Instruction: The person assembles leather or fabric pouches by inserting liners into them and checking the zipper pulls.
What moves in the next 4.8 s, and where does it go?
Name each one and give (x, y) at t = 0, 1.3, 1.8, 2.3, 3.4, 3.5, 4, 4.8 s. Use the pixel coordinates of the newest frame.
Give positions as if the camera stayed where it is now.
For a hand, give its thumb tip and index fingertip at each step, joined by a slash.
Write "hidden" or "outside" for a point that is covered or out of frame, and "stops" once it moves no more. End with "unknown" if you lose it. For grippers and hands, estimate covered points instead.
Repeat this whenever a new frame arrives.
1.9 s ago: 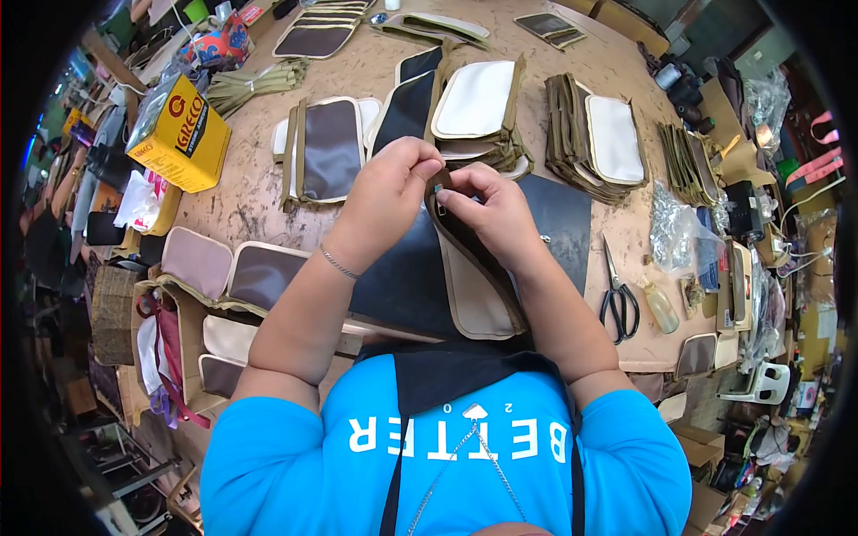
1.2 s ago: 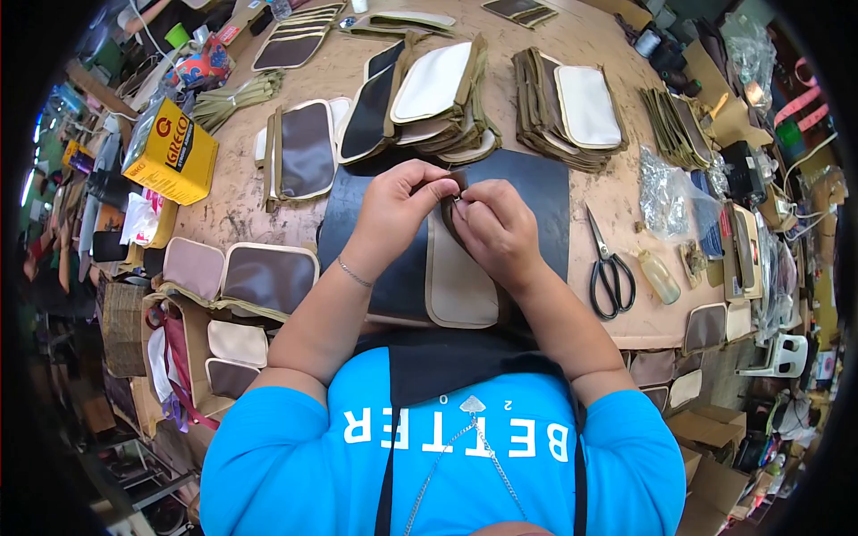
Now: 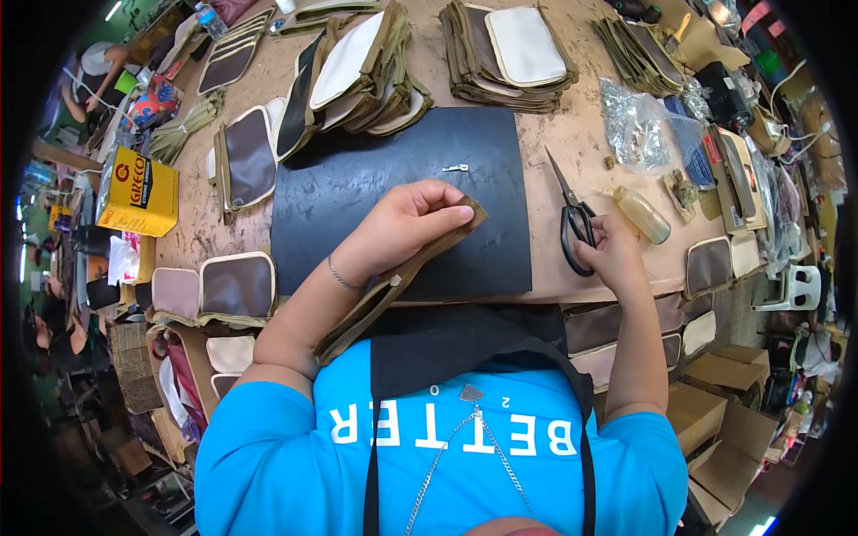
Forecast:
cream pouch with olive zipper: (395, 284) (347, 261) (338, 49) (321, 68) stops
black-handled scissors: (572, 210) (546, 236) (580, 212) (572, 208) stops
brown-faced pouch with olive zipper: (247, 158) (247, 158) (247, 158) (245, 160) (247, 210) (301, 223) (321, 230) (407, 244)
white pouch with olive zipper: hidden hidden hidden hidden hidden hidden (273, 216) (297, 210)
white pouch with olive zipper: hidden hidden hidden hidden (363, 146) (388, 192) (380, 208) (376, 212)
left hand: (469, 213)/(470, 218) (421, 154)/(416, 164) (379, 32)/(368, 28) (241, 157)/(221, 162) (213, 190)/(201, 189) (269, 207)/(256, 204) (314, 206)/(298, 220) (398, 129)/(422, 141)
right hand: (577, 248)/(589, 233) (545, 268)/(548, 258) (589, 239)/(608, 221) (587, 230)/(601, 210) (486, 200)/(499, 182) (473, 200)/(480, 181) (444, 170)/(449, 154) (448, 200)/(446, 189)

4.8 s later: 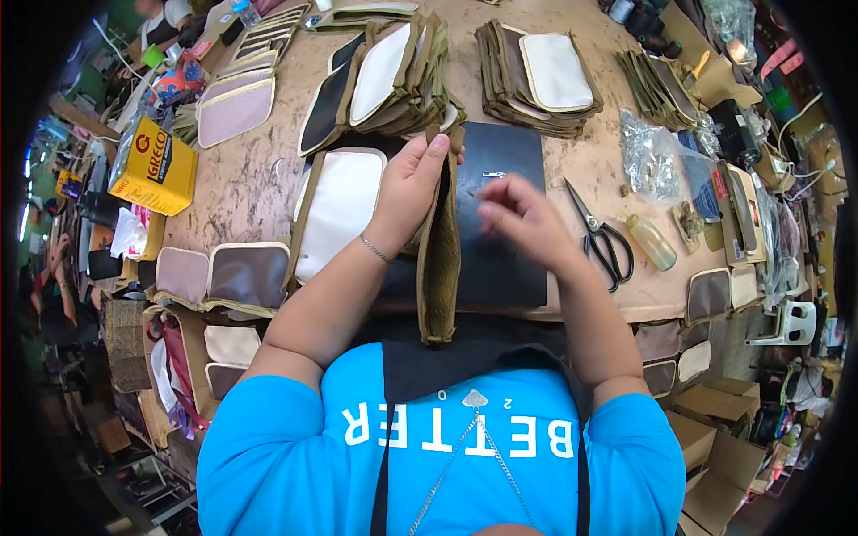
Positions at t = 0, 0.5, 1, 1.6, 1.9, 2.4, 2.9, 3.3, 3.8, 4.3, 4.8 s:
brown-faced pouch with olive zipper: (440, 248) (442, 234) (457, 233) (454, 228) (445, 228) (439, 227) stops
small metal zipper pull: (493, 174) (496, 180) (492, 149) (467, 123) (458, 122) (452, 132) (446, 132) (439, 139) (442, 127) (442, 128) (444, 139)
left hand: (443, 137)/(462, 152) (432, 134)/(439, 135) (462, 137)/(466, 126) (464, 134)/(456, 117) (458, 133)/(448, 120) (450, 133)/(442, 123) (438, 129)/(443, 115) (433, 133)/(441, 121) (437, 129)/(434, 116) (437, 132)/(422, 131) (439, 134)/(422, 138)
right hand: (482, 210)/(479, 201) (503, 179)/(494, 173) (503, 156)/(494, 143) (482, 125)/(482, 108) (474, 124)/(472, 109) (467, 130)/(462, 116) (463, 127)/(455, 129) (452, 139)/(456, 142) (451, 129)/(455, 116) (454, 132)/(449, 111) (459, 137)/(449, 123)

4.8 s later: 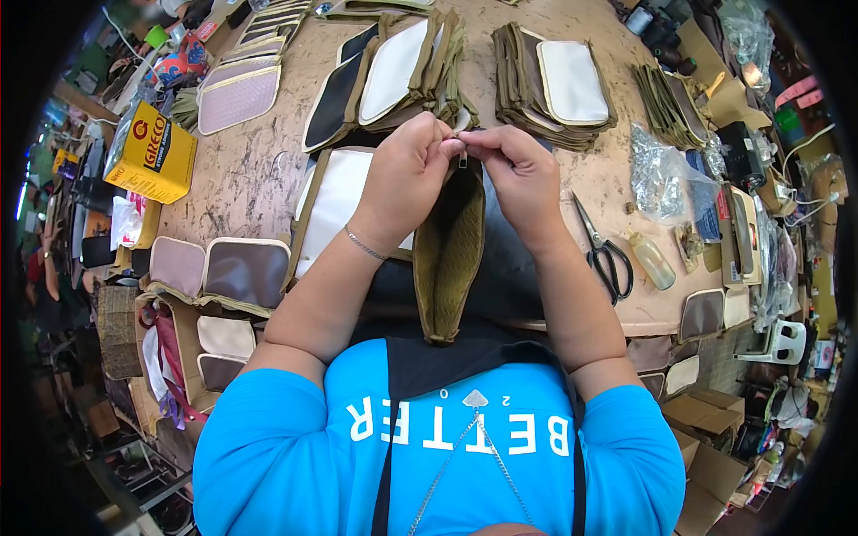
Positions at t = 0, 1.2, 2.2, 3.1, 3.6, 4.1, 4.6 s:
black-handled scissors: (602, 247) (602, 247) (602, 247) (586, 259) (545, 280) (546, 279) (580, 238)
brown-faced pouch with olive zipper: (449, 244) (446, 248) (476, 250) (410, 302) (408, 297) (407, 298) (304, 79)
small metal zipper pull: (463, 153) (473, 166) (493, 210) (378, 328) (379, 321) (379, 319) hidden
left hand: (456, 145)/(438, 148) (467, 153)/(465, 153) (493, 138)/(481, 155) (493, 232)/(494, 241) (488, 223)/(487, 232) (486, 226)/(484, 236) outside
right hand: (476, 150)/(468, 136) (467, 183)/(492, 163) (497, 242)/(502, 241) (587, 290)/(581, 272) (538, 327)/(545, 296) (540, 318)/(546, 302) (570, 260)/(597, 245)

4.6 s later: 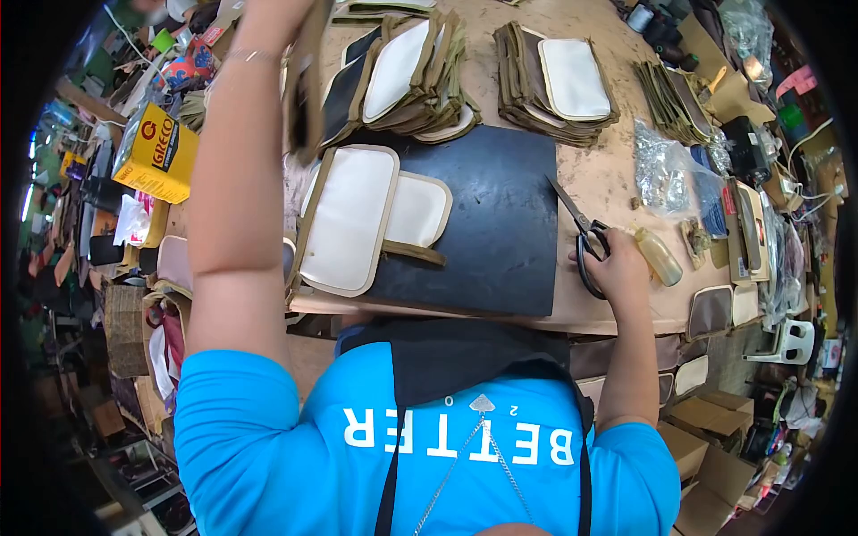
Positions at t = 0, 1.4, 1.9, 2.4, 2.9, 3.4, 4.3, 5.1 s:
black-handled scissors: (585, 232) (605, 230) stops
brown-faced pouch with olive zipper: (307, 78) (342, 85) stops
white pouch with olive zipper: (347, 220) (528, 282) (552, 262) (553, 250) (485, 228) (475, 221) (490, 218) (456, 198)
small metal zipper pull: hidden hidden hidden hidden hidden hidden (508, 144) (459, 112)
left hand: outside (501, 308)/(522, 309) (479, 194)/(454, 147) (533, 142)/(543, 149) (455, 124)/(468, 131) (445, 128)/(455, 134) (465, 132)/(470, 120) (456, 122)/(434, 108)
right hand: (575, 255)/(601, 240) (512, 262)/(486, 229) (546, 282)/(530, 240) (570, 249)/(573, 215) (659, 193)/(658, 190) (659, 200)/(659, 201) (516, 143)/(506, 128) (478, 117)/(468, 103)

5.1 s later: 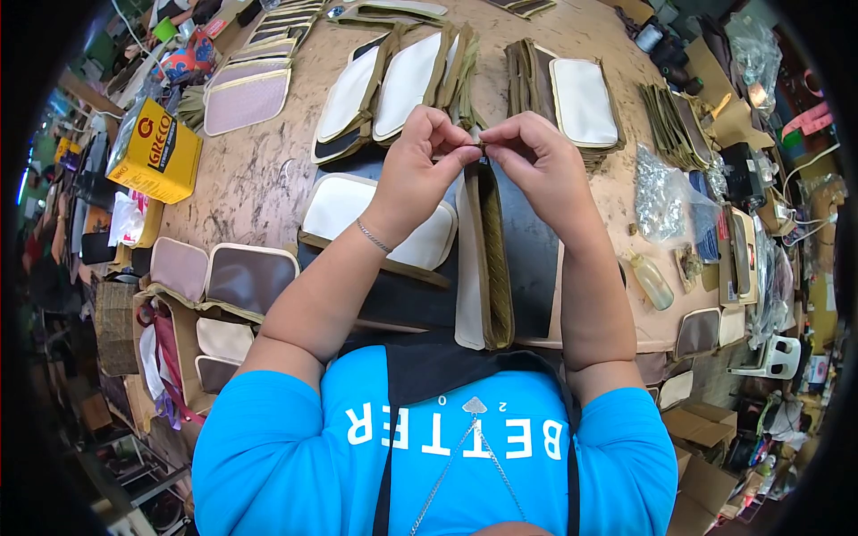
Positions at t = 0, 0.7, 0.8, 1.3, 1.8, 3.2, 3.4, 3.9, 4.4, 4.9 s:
white pouch with olive zipper: (484, 252) (476, 257) (476, 257) (455, 252) (446, 255) (446, 254) (445, 254) (445, 256) stops
small metal zipper pull: (479, 143) (464, 159) (460, 161) (446, 156) (436, 158) (441, 151) (440, 150) (440, 161) (438, 166) (447, 153)
left hand: (473, 152)/(452, 136) (453, 155)/(429, 145) (447, 157)/(425, 143) (432, 148)/(441, 134) (423, 151)/(430, 139) (435, 152)/(414, 145) (433, 152)/(415, 146) (430, 154)/(400, 153) (430, 156)/(396, 160) (433, 160)/(416, 151)
right hand: (497, 150)/(488, 135) (474, 152)/(466, 139) (471, 154)/(461, 139) (455, 151)/(452, 155) (441, 158)/(447, 160) (452, 157)/(448, 134) (449, 158)/(448, 135) (452, 158)/(448, 138) (454, 163)/(446, 148) (446, 161)/(458, 141)

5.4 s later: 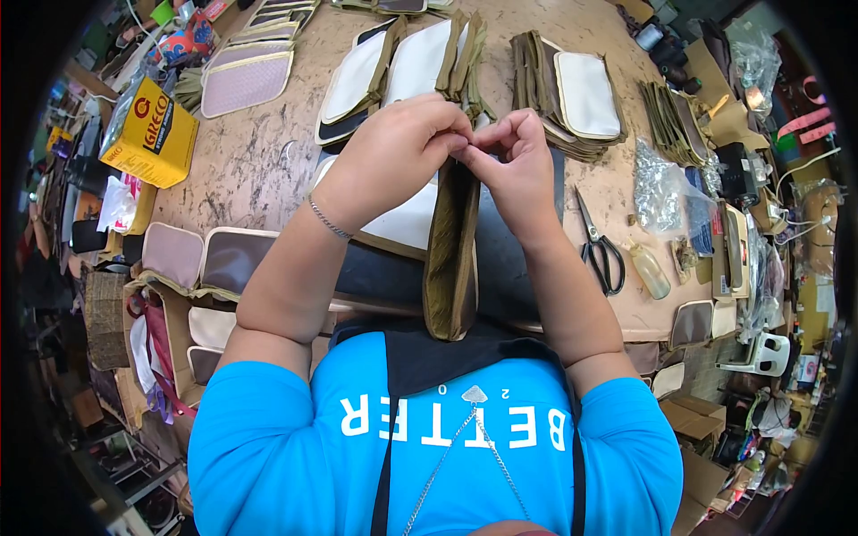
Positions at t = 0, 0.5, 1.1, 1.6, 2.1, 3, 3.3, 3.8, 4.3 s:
white pouch with olive zipper: (452, 247) (452, 250) (469, 249) (513, 256) (527, 179) (425, 67) stops
white pouch with olive zipper: (390, 218) (390, 218) (390, 218) (390, 218) (390, 218) (498, 259) (473, 242) (440, 231) (445, 231)
small metal zipper pull: hidden hidden hidden (543, 181) (583, 202) hidden hidden hidden hidden
left hand: (455, 140)/(460, 130) (458, 146)/(470, 142) (509, 155)/(500, 161) (531, 153)/(521, 167) (469, 211)/(456, 169) (550, 185)/(546, 176) (506, 147)/(507, 148) (453, 132)/(456, 138) (471, 135)/(470, 124)
right hand: (459, 147)/(488, 122) (468, 155)/(467, 151) (505, 195)/(531, 171) (549, 206)/(560, 203) (582, 203)/(596, 207) (513, 275)/(537, 209) (664, 190)/(660, 188) (660, 197)/(661, 200) (607, 169)/(604, 154)

